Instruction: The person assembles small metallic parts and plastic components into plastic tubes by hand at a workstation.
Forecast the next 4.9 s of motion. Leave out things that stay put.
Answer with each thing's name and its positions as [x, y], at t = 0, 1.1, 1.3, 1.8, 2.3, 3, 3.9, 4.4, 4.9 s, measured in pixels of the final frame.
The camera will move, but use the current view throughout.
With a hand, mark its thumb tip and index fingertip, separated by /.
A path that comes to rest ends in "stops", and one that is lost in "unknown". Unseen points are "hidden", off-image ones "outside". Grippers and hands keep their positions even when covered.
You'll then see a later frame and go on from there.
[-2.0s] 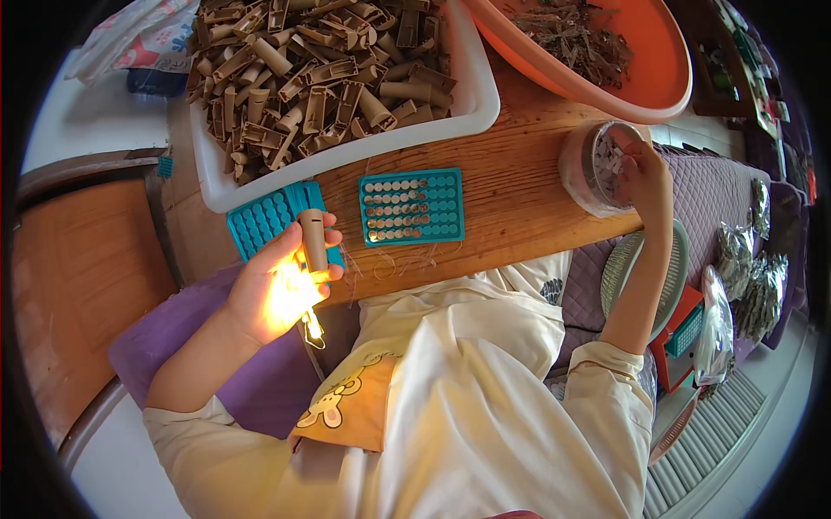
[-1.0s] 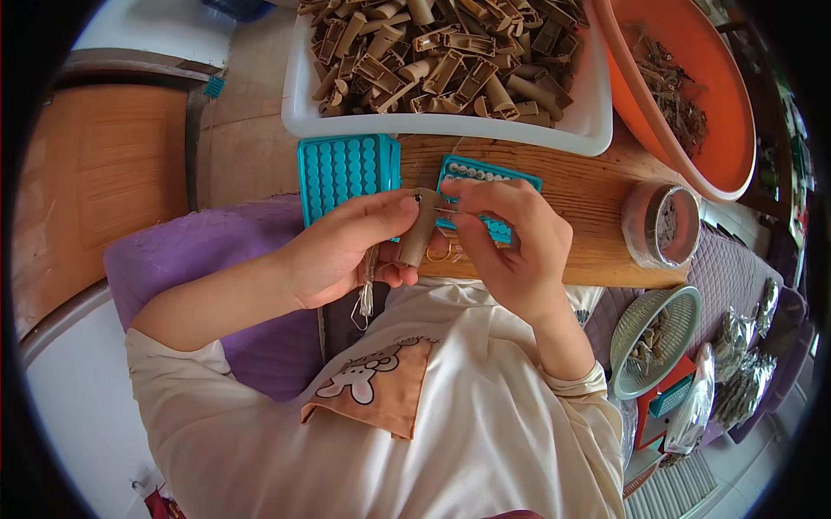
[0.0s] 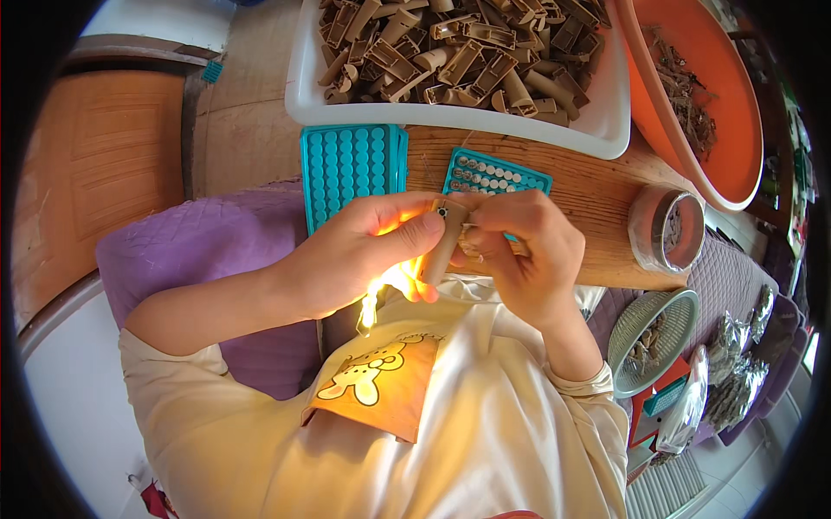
brown cork-shaped tube with LED string: [443, 241] [444, 234] [445, 230] [446, 230] [439, 294] [514, 223] [421, 281] hidden hidden
small white plastic pull tab: [467, 228] [466, 235] [465, 237] [457, 261] [440, 284] [503, 250] hidden hidden hidden
left hand: [442, 217]/[475, 213] [440, 227]/[462, 198] [438, 230]/[456, 197] [435, 255]/[432, 234] [452, 392]/[476, 243] [458, 308]/[438, 177] [445, 293]/[386, 259] [424, 279]/[440, 275] [417, 269]/[430, 263]
right hand: [469, 232]/[479, 224] [459, 233]/[477, 226] [460, 231]/[478, 225] [537, 228]/[474, 218] [427, 344]/[402, 281] [580, 233]/[522, 180] [429, 268]/[412, 233] [682, 350]/[685, 343] [460, 103]/[464, 70]

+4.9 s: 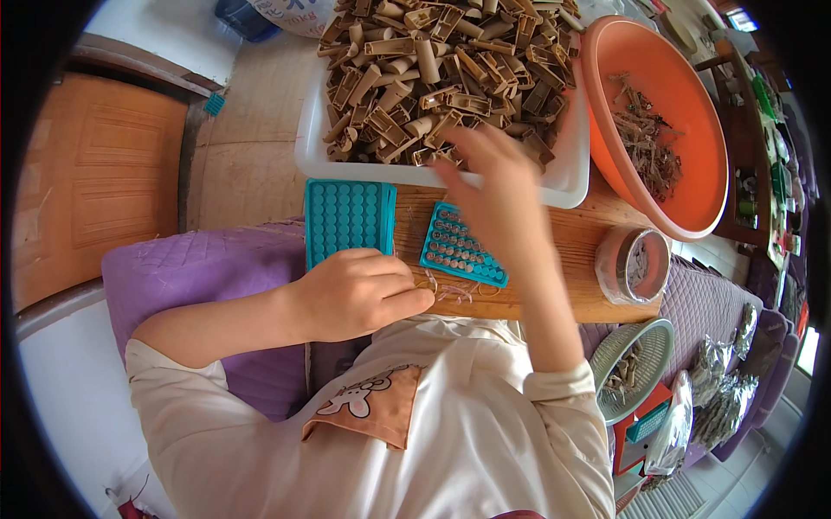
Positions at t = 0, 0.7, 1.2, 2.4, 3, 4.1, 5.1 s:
brown plastic half-tube battery housing: hidden [385, 193] [398, 214] [400, 235] [411, 257] [408, 268] hidden
LED wire string with switch module: hidden hidden hidden [724, 159] [729, 165] [650, 226] [652, 294]
coiled LED wire string: hidden hidden hidden [708, 132] [704, 100] [596, 191] [646, 281]
left hand: [408, 303]/[418, 298] [397, 215]/[407, 176] [391, 203]/[411, 222] [398, 244]/[418, 246] [411, 270]/[425, 271] [406, 278]/[414, 267] [645, 277]/[650, 265]
right hand: [447, 166]/[452, 137] [407, 214]/[411, 200] [689, 146]/[687, 144] [746, 135]/[735, 123] [752, 140]/[744, 112] [679, 192]/[658, 171] [664, 283]/[666, 260]

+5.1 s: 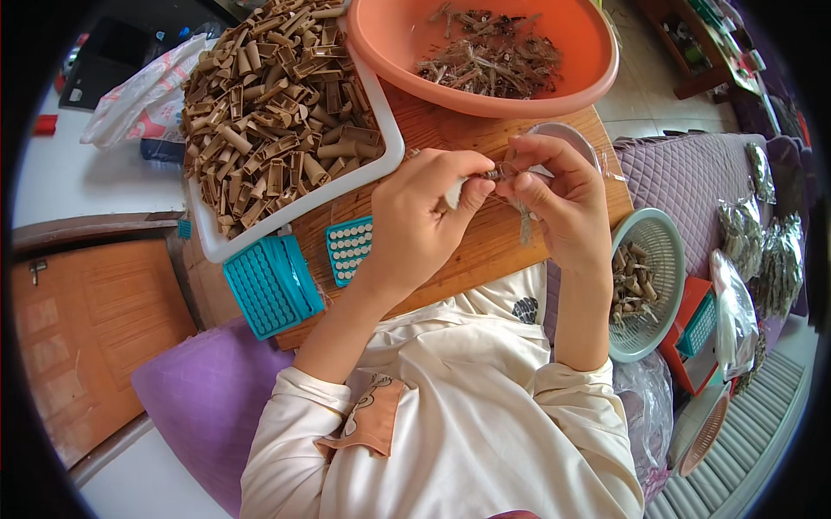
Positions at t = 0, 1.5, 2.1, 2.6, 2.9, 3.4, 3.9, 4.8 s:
brown plastic half-tube battery housing: hidden [426, 181] [415, 185] [452, 189] [448, 232] [428, 251] [410, 254] hidden
LED wire string with switch module: [517, 195] [476, 205] [480, 196] [578, 206] [522, 223] [470, 240] [448, 254] [483, 252]
coiled LED wire string: [457, 191] [458, 115] [434, 109] [427, 167] stops
left hand: [486, 183]/[481, 167] [456, 165]/[462, 172] [442, 168]/[450, 171] [472, 188]/[462, 188] [493, 234]/[476, 218] [468, 258]/[465, 242] [457, 269]/[447, 248] [515, 422]/[497, 467]
right hand: [519, 173]/[513, 146] [528, 180]/[517, 146] [491, 205]/[493, 186] [570, 206]/[554, 186] [529, 248]/[519, 212] [491, 250]/[496, 232] [455, 273]/[458, 248] [468, 268]/[492, 246]

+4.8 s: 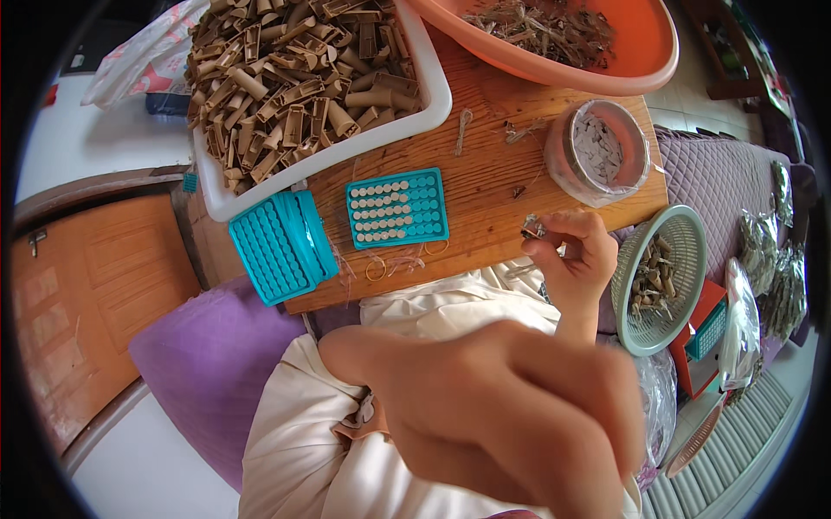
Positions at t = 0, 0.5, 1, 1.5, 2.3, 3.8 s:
brown plastic half-tube battery housing: hidden hidden hidden [459, 207] [441, 210] [420, 221]
LED wire string with switch module: [534, 228] [519, 232] [512, 233] [539, 221] [448, 221] [423, 225]
left hand: [632, 454]/[602, 499] outside [554, 515]/outside [433, 190]/[472, 171] [466, 251]/[462, 169] [422, 232]/[430, 194]
right hand: [516, 245]/[544, 223] [508, 248]/[533, 230] [501, 254]/[525, 230] [532, 237]/[548, 225] [476, 252]/[468, 236] [440, 244]/[441, 203]

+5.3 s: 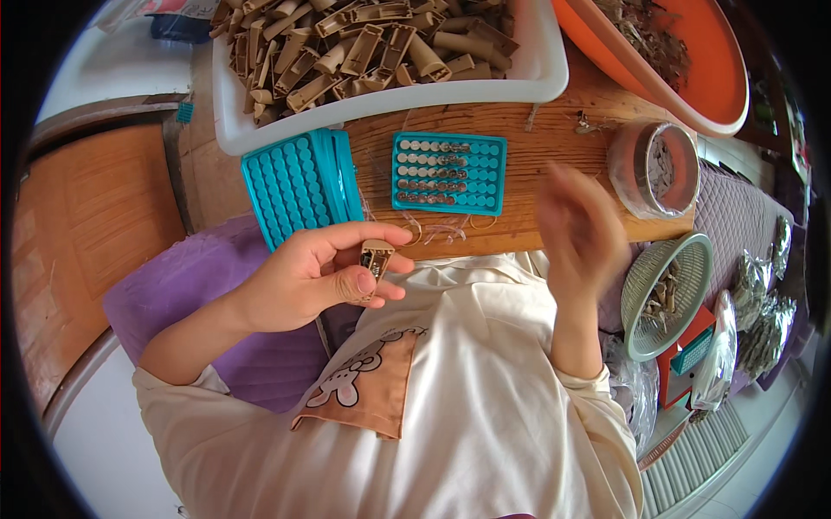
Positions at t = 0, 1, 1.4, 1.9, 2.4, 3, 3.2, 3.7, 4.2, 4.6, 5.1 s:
brown plastic half-tube battery housing: [374, 261] [373, 231] [360, 228] [366, 231] [379, 244] [382, 274] [368, 256] [374, 247] stops
LED wire string with switch module: [373, 267] [369, 236] [358, 233] [364, 236] [376, 249] [380, 277] [365, 260] [373, 251] [376, 253] [379, 252] [326, 232]
silver button battery: hidden [390, 236] [360, 234] [367, 237] hidden hidden hidden hidden hidden hidden hidden
silver button battery: hidden hidden [460, 160] [469, 163] [390, 250] [387, 280] [370, 264] hidden hidden hidden hidden
silver button battery: hidden hidden hidden hidden [447, 184] [447, 184] [447, 184] [455, 180] [360, 253] [359, 256] [330, 232]
left hand: [375, 276]/[402, 237] [375, 251]/[399, 211] [365, 238]/[385, 222] [367, 241]/[392, 221] [381, 262]/[401, 225] [374, 286]/[397, 281] [364, 272]/[391, 266] [371, 261]/[398, 244] [380, 262]/[401, 229] [381, 265]/[401, 232] [380, 258]/[390, 222]
right hand: [536, 201]/[548, 177] [401, 244]/[401, 226] [466, 190]/[476, 164] [476, 173]/[477, 159] [396, 256]/[398, 250] [414, 284]/[416, 242] [485, 183]/[489, 161] [477, 185]/[476, 176] [402, 252]/[402, 246] [394, 255]/[400, 249] [393, 260]/[400, 250]

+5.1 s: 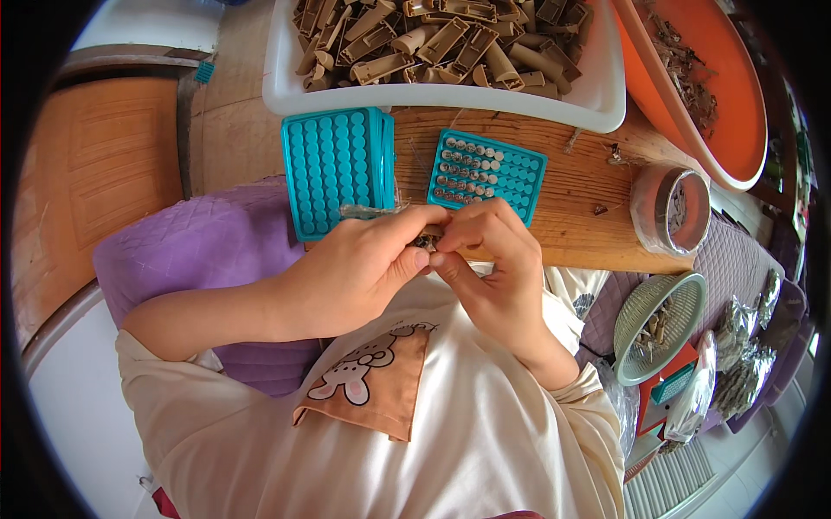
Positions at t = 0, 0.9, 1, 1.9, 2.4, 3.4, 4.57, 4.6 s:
brown plastic half-tube battery housing: [428, 239] [388, 172] [393, 168] [394, 132] [413, 141] [356, 138] [403, 153] [401, 150]
LED wire string with switch module: [377, 213] [386, 216] [391, 215] [385, 205] [336, 111] [400, 202] [395, 226] [400, 220]
silver button battery: [424, 213] [379, 147] [384, 145] hidden hidden hidden hidden hidden
brown plastic half-tube cover: hidden [427, 66] [431, 66] [458, 157] [436, 143] [360, 144] [410, 155] [409, 152]
left hand: [433, 249]/[442, 214] [393, 155]/[420, 153] [395, 149]/[423, 133] [387, 145]/[407, 106] [412, 169]/[422, 115] [348, 121]/[386, 136] [383, 118]/[427, 131] [384, 110]/[428, 126]
right hand: [439, 253]/[454, 245] [450, 43]/[471, 39] [457, 50]/[475, 45] [445, 197]/[455, 157] [396, 184]/[412, 150] [638, 202]/[639, 195] [707, 211]/[706, 207] [709, 214]/[709, 211]

